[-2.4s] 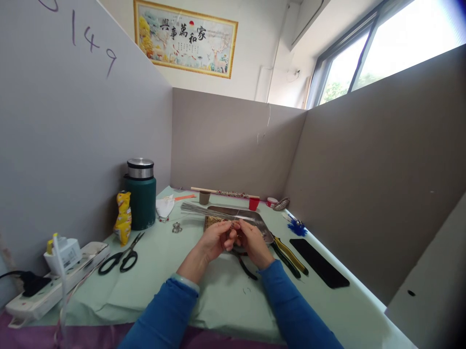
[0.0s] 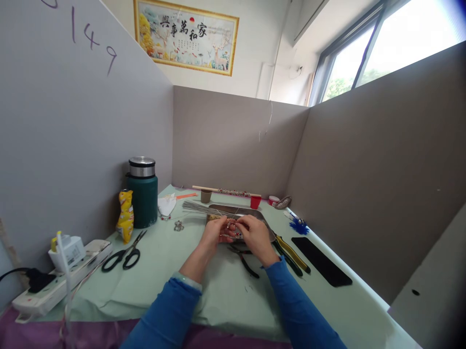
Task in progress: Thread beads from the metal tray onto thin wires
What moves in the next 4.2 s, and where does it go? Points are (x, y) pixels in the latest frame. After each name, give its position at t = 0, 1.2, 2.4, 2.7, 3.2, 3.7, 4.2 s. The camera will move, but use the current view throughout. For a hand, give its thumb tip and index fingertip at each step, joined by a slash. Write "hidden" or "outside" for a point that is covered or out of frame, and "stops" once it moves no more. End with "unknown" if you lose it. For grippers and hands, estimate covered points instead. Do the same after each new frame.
thin beaded wire: (232, 222) (232, 220) (229, 221) (230, 220) (240, 224) stops
left hand: (230, 217)/(236, 222) (230, 217)/(234, 223) (229, 217)/(235, 224) (229, 216)/(236, 223) (241, 226)/(240, 232) stops
right hand: (240, 223)/(236, 226) (241, 221)/(240, 226) (244, 227)/(243, 228) (248, 216)/(246, 215) (251, 211)/(248, 212) stops

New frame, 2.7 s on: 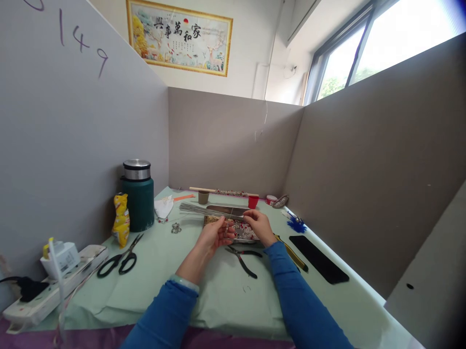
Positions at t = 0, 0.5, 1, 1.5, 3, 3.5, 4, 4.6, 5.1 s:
thin beaded wire: (226, 221) (237, 225) (237, 225) (238, 225) (229, 220) (229, 221) (232, 222) (235, 224) (237, 227)
left hand: (225, 217)/(233, 224) (237, 227)/(237, 232) (239, 228)/(237, 233) (238, 228)/(237, 234) (226, 216)/(230, 220) (230, 220)/(232, 222) (231, 224)/(234, 229) (241, 230)/(239, 238) (243, 232)/(240, 243)
right hand: (245, 216)/(243, 215) (248, 211)/(244, 212) (250, 211)/(245, 211) (249, 211)/(246, 210) (237, 222)/(232, 221) (237, 222)/(232, 224) (235, 216)/(235, 223) (240, 215)/(236, 225) (241, 217)/(239, 225)

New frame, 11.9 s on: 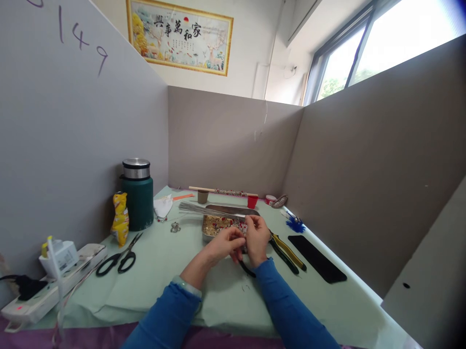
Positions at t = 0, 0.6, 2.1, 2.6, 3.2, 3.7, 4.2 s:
thin beaded wire: (245, 233) (232, 220) (232, 220) (230, 221) (229, 222) (230, 223) (226, 223)
left hand: (249, 241)/(244, 240) (233, 219)/(230, 220) (233, 221)/(234, 220) (229, 218)/(233, 222) (230, 219)/(231, 221) (231, 220)/(232, 226) (228, 218)/(230, 219)
right hand: (249, 215)/(248, 218) (237, 219)/(233, 224) (236, 221)/(233, 221) (236, 221)/(233, 224) (230, 222)/(230, 227) (234, 223)/(233, 229) (227, 226)/(226, 233)

